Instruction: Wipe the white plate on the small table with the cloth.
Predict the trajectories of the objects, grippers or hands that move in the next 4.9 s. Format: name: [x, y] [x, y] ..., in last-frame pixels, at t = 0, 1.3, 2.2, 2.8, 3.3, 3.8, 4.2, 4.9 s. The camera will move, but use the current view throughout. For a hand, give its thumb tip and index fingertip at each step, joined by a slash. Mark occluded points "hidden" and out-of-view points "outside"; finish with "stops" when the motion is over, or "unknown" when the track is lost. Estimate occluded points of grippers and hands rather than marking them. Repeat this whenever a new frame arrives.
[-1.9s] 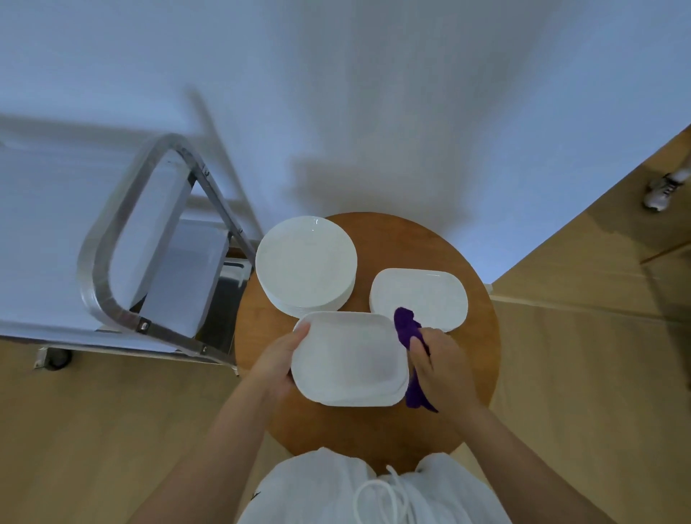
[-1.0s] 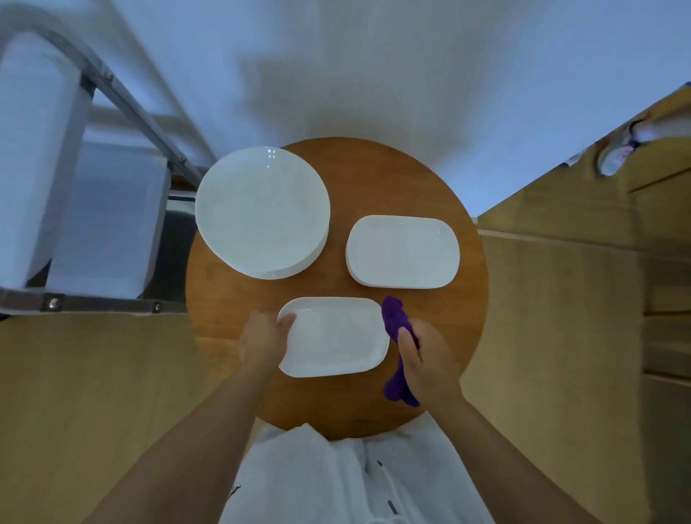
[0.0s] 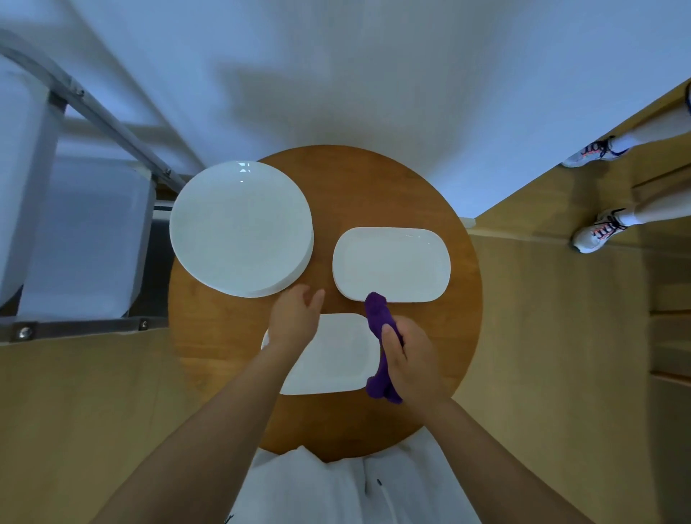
purple cloth: [381, 346] [426, 306] [419, 262] [287, 314] [364, 324] [380, 272] [309, 334] [387, 453]
white rectangular plate: [391, 264] [393, 253] [365, 293] [331, 282] [293, 302] [319, 352] [284, 289] [301, 288]
left hand: [320, 288]/[312, 300] [343, 235]/[341, 229] [276, 268]/[293, 244] [185, 241]/[242, 242] [148, 190]/[195, 194] [219, 224]/[263, 212] [160, 178]/[203, 208] [148, 199]/[211, 208]
right hand: [383, 327]/[380, 334] [437, 277]/[429, 292] [408, 263]/[417, 245] [235, 329]/[229, 298] [370, 361]/[361, 324] [324, 280]/[319, 231] [234, 381]/[223, 319] [363, 375]/[371, 271]

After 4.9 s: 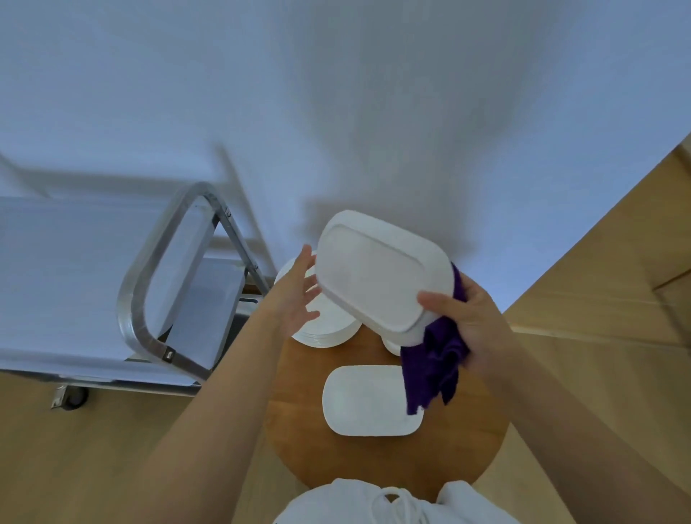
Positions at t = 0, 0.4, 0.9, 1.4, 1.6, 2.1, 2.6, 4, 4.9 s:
purple cloth: [434, 357] [462, 377] [387, 281] [382, 272] [407, 280] [388, 328] [397, 355] [461, 411] [474, 379]
white rectangular plate: [383, 277] [374, 304] [373, 313] [371, 301] [375, 272] [380, 260] [376, 270] [372, 404] [381, 405]
left hand: [310, 241]/[325, 256] [299, 263]/[324, 266] [362, 273]/[385, 277] [345, 259]/[368, 270] [334, 231]/[358, 244] [374, 244]/[409, 259] [386, 289]/[395, 272] [333, 401]/[332, 412] [392, 336]/[385, 354]
right hand: [419, 297]/[418, 264] [431, 307]/[418, 301] [386, 271]/[379, 253] [393, 244]/[381, 238] [415, 255]/[406, 251] [400, 264]/[389, 264] [390, 274]/[385, 274] [449, 364]/[446, 368] [473, 347]/[470, 351]

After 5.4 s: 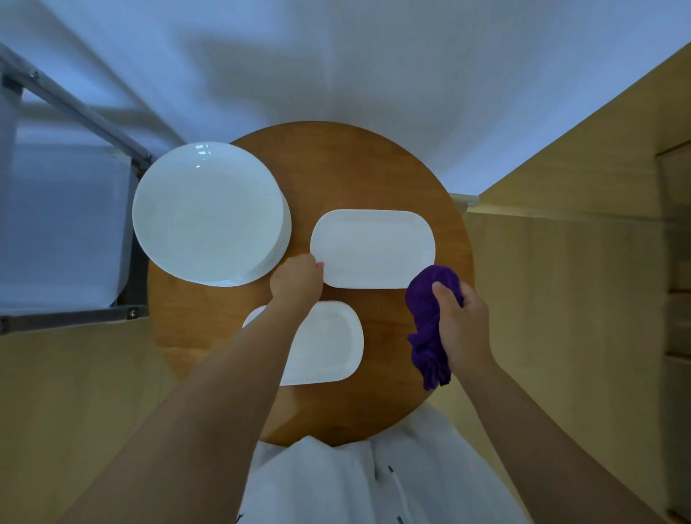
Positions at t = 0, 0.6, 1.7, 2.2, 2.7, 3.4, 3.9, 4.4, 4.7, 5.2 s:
purple cloth: [429, 322] [438, 322] [393, 263] [200, 255] [213, 324] [239, 324] [217, 330] [288, 309] [367, 473] [360, 363]
white rectangular plate: [373, 248] [372, 241] [286, 289] [233, 311] [215, 284] [186, 259] [215, 306] [158, 370] [131, 358] [174, 351]
left hand: [316, 256]/[309, 273] [314, 242]/[309, 247] [159, 276]/[231, 255] [59, 269]/[159, 271] [0, 240]/[159, 253] [107, 249]/[160, 239] [92, 267]/[167, 277] [50, 320]/[150, 291] outside/[41, 203] outside/[114, 230]
right hand: [434, 283]/[430, 293] [445, 281]/[439, 290] [344, 258]/[380, 209] [137, 282]/[127, 200] [188, 401]/[150, 348] [203, 367]/[162, 338] [269, 376]/[190, 359] [313, 361]/[261, 318] [254, 425]/[243, 382] [343, 256]/[330, 258]

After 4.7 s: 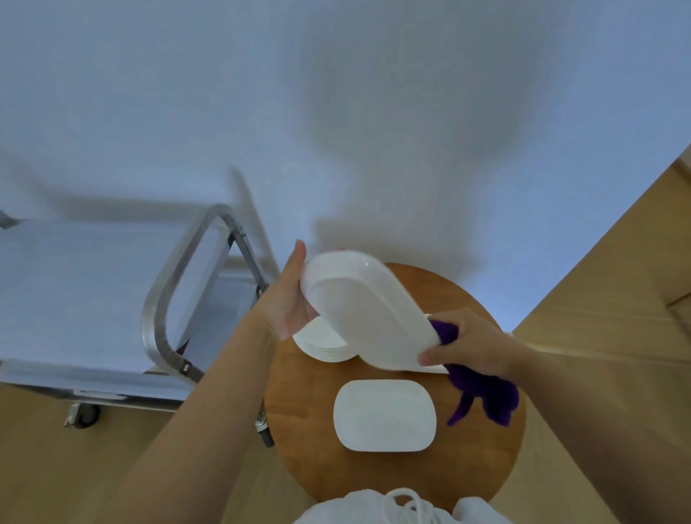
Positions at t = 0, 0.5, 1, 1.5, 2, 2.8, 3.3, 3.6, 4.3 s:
purple cloth: [477, 380] [459, 346] [400, 256] [388, 333] [406, 338] [428, 353] [381, 348] [382, 375] [370, 314]
white rectangular plate: [369, 310] [387, 309] [396, 343] [377, 285] [391, 334] [375, 307] [361, 312] [379, 304] [386, 331]
left hand: [307, 235]/[346, 253] [324, 258]/[360, 267] [380, 260]/[404, 271] [331, 252]/[356, 261] [363, 280]/[385, 293] [319, 269]/[343, 276] [368, 276]/[374, 304] [349, 283]/[359, 292] [361, 284]/[373, 274]
right hand: [413, 359]/[408, 336] [450, 283]/[439, 291] [372, 270]/[375, 253] [388, 296]/[397, 272] [420, 274]/[412, 268] [427, 301]/[436, 298] [381, 350]/[380, 330] [379, 366]/[373, 346] [369, 292]/[363, 271]

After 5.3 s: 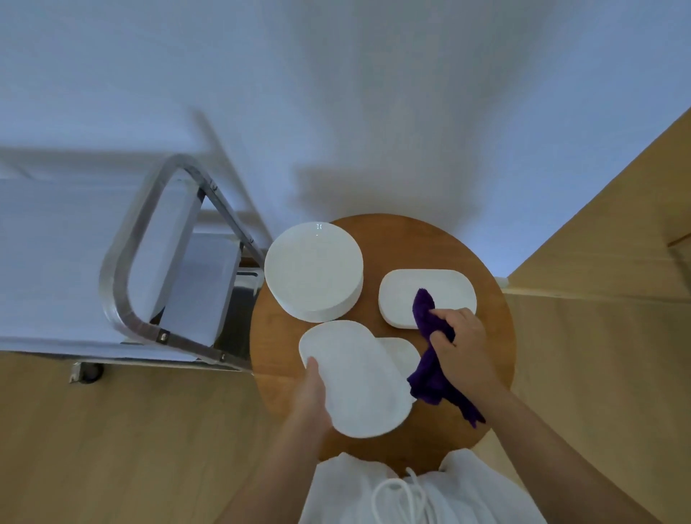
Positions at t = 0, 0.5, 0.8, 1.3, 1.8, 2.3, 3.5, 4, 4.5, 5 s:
purple cloth: [432, 362] [432, 358] [436, 351] [445, 342] [455, 331] [457, 328] [436, 288] [357, 271] [325, 294] [396, 314]
white rectangular plate: [356, 378] [364, 373] [370, 374] [376, 372] stops
white rectangular plate: [428, 295] [428, 295] [428, 295] [428, 295] [428, 295] [425, 292] [402, 262] [372, 266] [378, 260] [373, 259]
left hand: [316, 356]/[323, 372] [360, 387]/[353, 390] [374, 393]/[365, 394] [370, 370]/[374, 383] [382, 301]/[374, 304] [378, 303]/[370, 299] [334, 247]/[349, 249] [297, 242]/[316, 253] [291, 221]/[326, 234] [321, 173]/[339, 203]
right hand: [435, 328]/[429, 307] [431, 331]/[424, 314] [434, 325]/[426, 309] [443, 317]/[437, 302] [456, 309]/[450, 294] [459, 304]/[455, 289] [443, 257]/[465, 228] [354, 244]/[365, 204] [330, 285]/[308, 241] [421, 356]/[383, 318]

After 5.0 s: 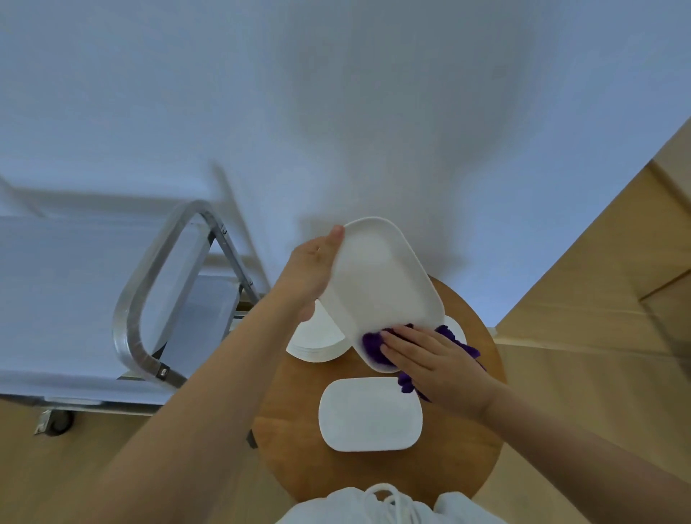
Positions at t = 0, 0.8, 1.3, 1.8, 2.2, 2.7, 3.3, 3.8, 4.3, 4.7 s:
purple cloth: [397, 348] [384, 274] [367, 320] [430, 358] [448, 358] [356, 269] [414, 285] [407, 313] [449, 299] [430, 327]
white rectangular plate: [380, 292] [377, 317] [376, 271] [382, 283] [385, 285] [383, 309] [363, 309] [366, 257] [380, 294] [374, 283]
left hand: [337, 219]/[350, 244] [364, 222]/[369, 256] [320, 196]/[325, 229] [338, 223]/[335, 249] [371, 306]/[372, 275] [369, 318]/[374, 295] [366, 327]/[373, 287] [376, 270]/[362, 244] [329, 244]/[368, 258] [340, 244]/[363, 254]
right hand: [420, 390]/[385, 350] [398, 293]/[375, 264] [372, 361]/[370, 308] [390, 305]/[385, 284] [412, 288]/[401, 279] [359, 280]/[348, 256] [394, 215]/[381, 229] [391, 239]/[401, 218] [396, 255]/[387, 243] [415, 270]/[406, 276]

